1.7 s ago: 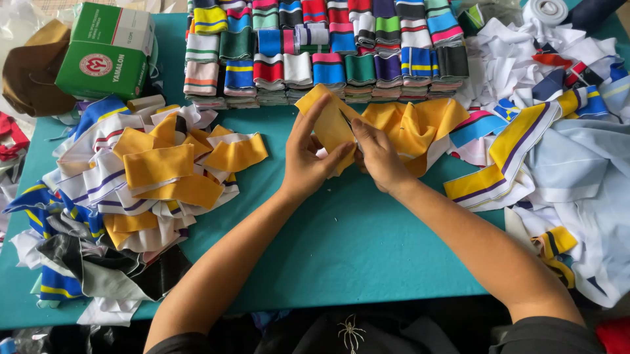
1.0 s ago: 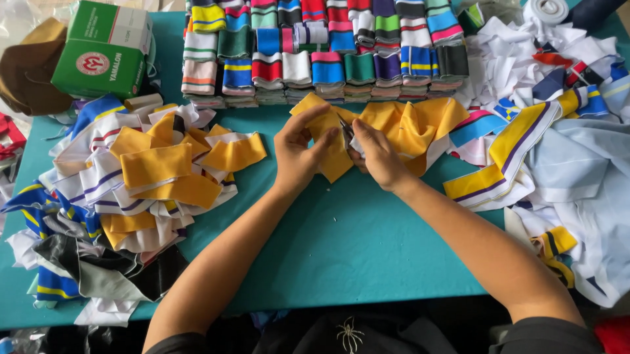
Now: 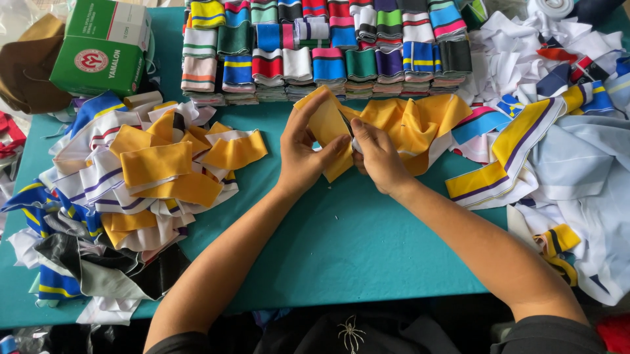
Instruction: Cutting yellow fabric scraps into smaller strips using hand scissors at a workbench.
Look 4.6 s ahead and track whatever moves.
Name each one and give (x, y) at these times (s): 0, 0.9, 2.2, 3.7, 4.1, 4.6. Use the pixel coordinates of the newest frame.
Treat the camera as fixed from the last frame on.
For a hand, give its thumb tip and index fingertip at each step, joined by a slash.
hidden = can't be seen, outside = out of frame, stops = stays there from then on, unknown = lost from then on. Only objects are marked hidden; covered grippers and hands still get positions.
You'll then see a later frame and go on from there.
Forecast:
small thread snips with white-wrapped handle: (354, 141) (360, 137) (365, 135) (358, 130) (369, 138) (404, 131)
narrow yellow fabric strip: (330, 133) (339, 137) (348, 140) (331, 126) (298, 127) (314, 144)
left hand: (347, 138)/(321, 90) (358, 148)/(332, 90) (364, 156)/(344, 97) (347, 129)/(326, 82) (238, 84)/(227, 70) (235, 90)/(241, 79)
right hand: (354, 114)/(361, 151) (349, 102)/(345, 136) (362, 101)/(361, 144) (334, 146)/(345, 147) (357, 168)/(368, 156) (388, 162)/(395, 157)

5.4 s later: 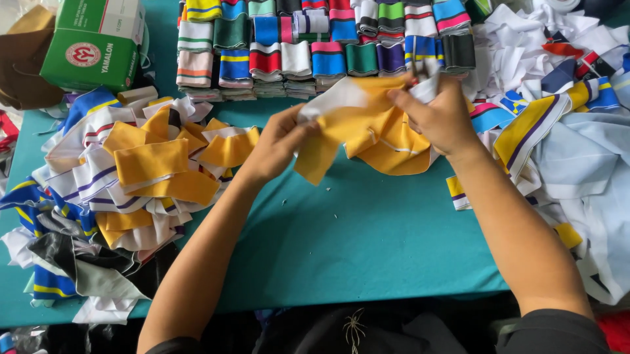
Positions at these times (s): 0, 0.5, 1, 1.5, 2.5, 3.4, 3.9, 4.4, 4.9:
small thread snips with white-wrapped handle: (423, 79) (371, 131) (377, 110) (389, 116) (469, 60) (450, 98) (419, 110) (374, 131) (418, 110)
narrow yellow fabric strip: (335, 123) (182, 140) (218, 137) stops
wide yellow fabric piece with white stripe: (394, 140) (394, 131) (376, 141) (336, 110) (309, 105) (318, 136) (330, 136) (285, 130) (350, 161)
left hand: (319, 123)/(321, 131) (219, 120)/(215, 114) (352, 167)/(334, 153) (293, 93)/(312, 102) (277, 124)/(262, 106) (205, 100)/(200, 129) (325, 134)/(327, 129) (369, 188)/(337, 166) (344, 168)/(330, 154)
right hand: (389, 90)/(404, 89) (365, 150)/(367, 133) (359, 125)/(368, 127) (392, 127)/(385, 118) (447, 77)/(460, 79) (437, 117)/(452, 126) (416, 134)/(408, 115) (355, 148)/(346, 138) (390, 135)/(381, 105)

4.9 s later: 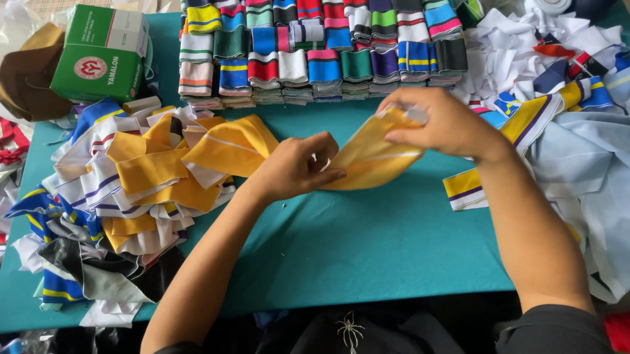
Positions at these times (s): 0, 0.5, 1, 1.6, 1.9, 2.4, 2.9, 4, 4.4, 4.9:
small thread snips with white-wrapped handle: (413, 114) (470, 65) (429, 72) (395, 135) (382, 104) (388, 101) (373, 114) (357, 130) (384, 115) (358, 132)
wide yellow fabric piece with white stripe: (340, 165) (361, 143) (353, 178) (340, 139) (346, 156) (363, 179) (330, 139) (329, 122) (335, 121) (327, 110)
left hand: (342, 173)/(329, 159) (330, 153)/(315, 172) (326, 200)/(343, 206) (304, 132)/(320, 123) (322, 172)/(340, 163) (332, 161)/(355, 151) (331, 139)/(334, 132) (322, 117)/(302, 98) (317, 117)/(323, 95) (326, 113)/(305, 78)
right hand: (387, 140)/(378, 110) (435, 76)/(442, 64) (404, 85)/(417, 50) (376, 160)/(386, 167) (378, 111)/(364, 131) (372, 109)/(372, 85) (350, 135)/(360, 131) (358, 130)/(355, 127) (374, 110)/(371, 107) (359, 109)/(351, 153)

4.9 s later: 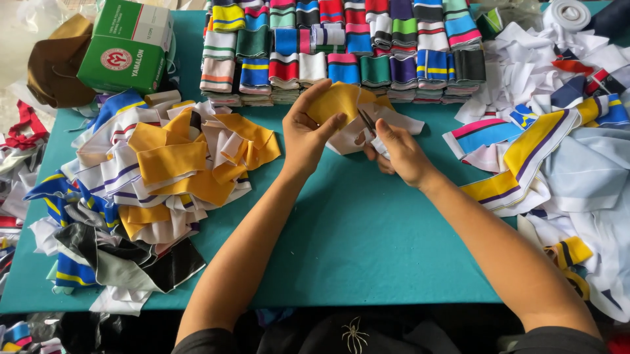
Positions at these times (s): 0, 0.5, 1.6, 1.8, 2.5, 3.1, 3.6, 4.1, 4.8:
small thread snips with white-wrapped handle: (374, 135) (372, 135) (372, 131) (372, 131) (374, 130) (377, 128) (378, 127) (379, 128) (406, 120)
wide yellow fabric piece with white stripe: (345, 111) (349, 109) (354, 108) (355, 107) (357, 107) (362, 110) (363, 111) (366, 113) (365, 123)
left hand: (343, 114)/(325, 78) (350, 115)/(334, 77) (358, 119)/(346, 74) (356, 116)/(342, 71) (365, 121)/(358, 78) (370, 129)/(364, 77) (371, 131)/(365, 78) (371, 135)/(368, 79) (349, 105)/(360, 102)
right hand: (378, 112)/(366, 155) (374, 113)/(372, 153) (376, 119)/(368, 148) (378, 121)/(368, 145) (380, 119)/(371, 145) (385, 117)/(367, 141) (388, 115)/(373, 145) (387, 112)/(377, 147) (395, 119)/(382, 113)

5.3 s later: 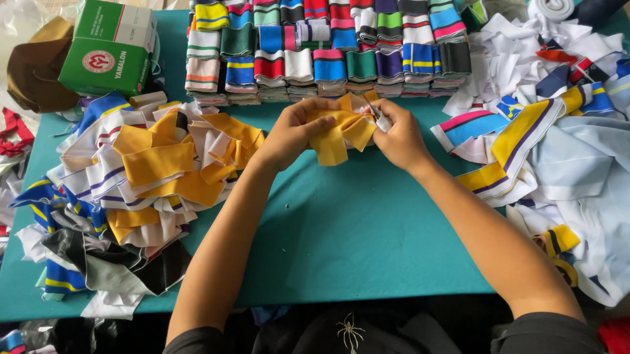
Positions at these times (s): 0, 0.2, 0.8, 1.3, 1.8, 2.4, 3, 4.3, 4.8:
small thread snips with white-wrapped handle: (379, 117) (377, 115) (413, 94) (448, 90) (404, 100) (365, 129) (357, 134) stops
wide yellow fabric piece with white stripe: (342, 130) (340, 128) (336, 99) (322, 113) (343, 112) (325, 117) (326, 120) (330, 115) (328, 114)
left hand: (331, 119)/(337, 105) (322, 119)/(330, 105) (324, 125)/(346, 102) (340, 141)/(347, 126) (315, 101)/(315, 81) (333, 122)/(312, 81) (348, 131)/(315, 74) (351, 135)/(325, 78) (348, 132)/(319, 73)
right hand: (365, 121)/(361, 112) (366, 123)/(360, 111) (397, 96)/(382, 100) (423, 88)/(436, 77) (394, 105)/(381, 93) (370, 108)/(356, 137) (362, 114)/(352, 152) (364, 118)/(356, 144) (362, 120)/(356, 147)

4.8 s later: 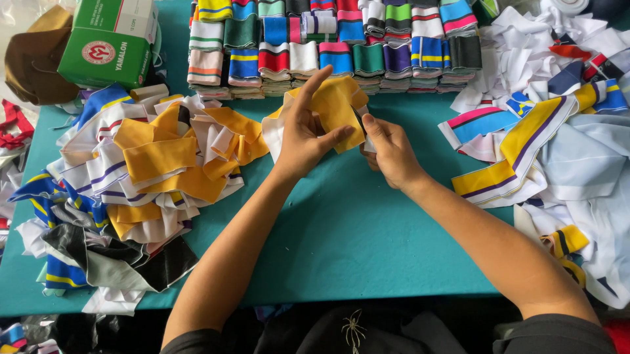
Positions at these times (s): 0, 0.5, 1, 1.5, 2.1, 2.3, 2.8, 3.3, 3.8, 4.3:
small thread snips with white-wrapped handle: (363, 131) (366, 127) (366, 127) (370, 130) (370, 130) (370, 130) (403, 109) (384, 127) (392, 118) (410, 106)
wide yellow fabric piece with white stripe: (333, 110) (337, 116) (341, 120) (343, 121) (342, 120) (333, 115) (350, 117) (348, 125) (339, 116) (340, 115)
left hand: (352, 129)/(324, 67) (360, 136)/(334, 68) (362, 143)/(341, 72) (364, 147)/(344, 71) (363, 150)/(346, 73) (352, 134)/(330, 72) (350, 127)/(348, 91) (352, 135)/(360, 139) (329, 100)/(319, 116) (310, 97)/(322, 107)
right hand: (367, 116)/(360, 144) (369, 113)/(361, 143) (366, 110)/(367, 145) (369, 107)/(372, 144) (366, 107)/(376, 148) (373, 115)/(371, 140) (387, 106)/(381, 99) (366, 124)/(369, 111) (378, 110)/(374, 106) (395, 104)/(395, 100)

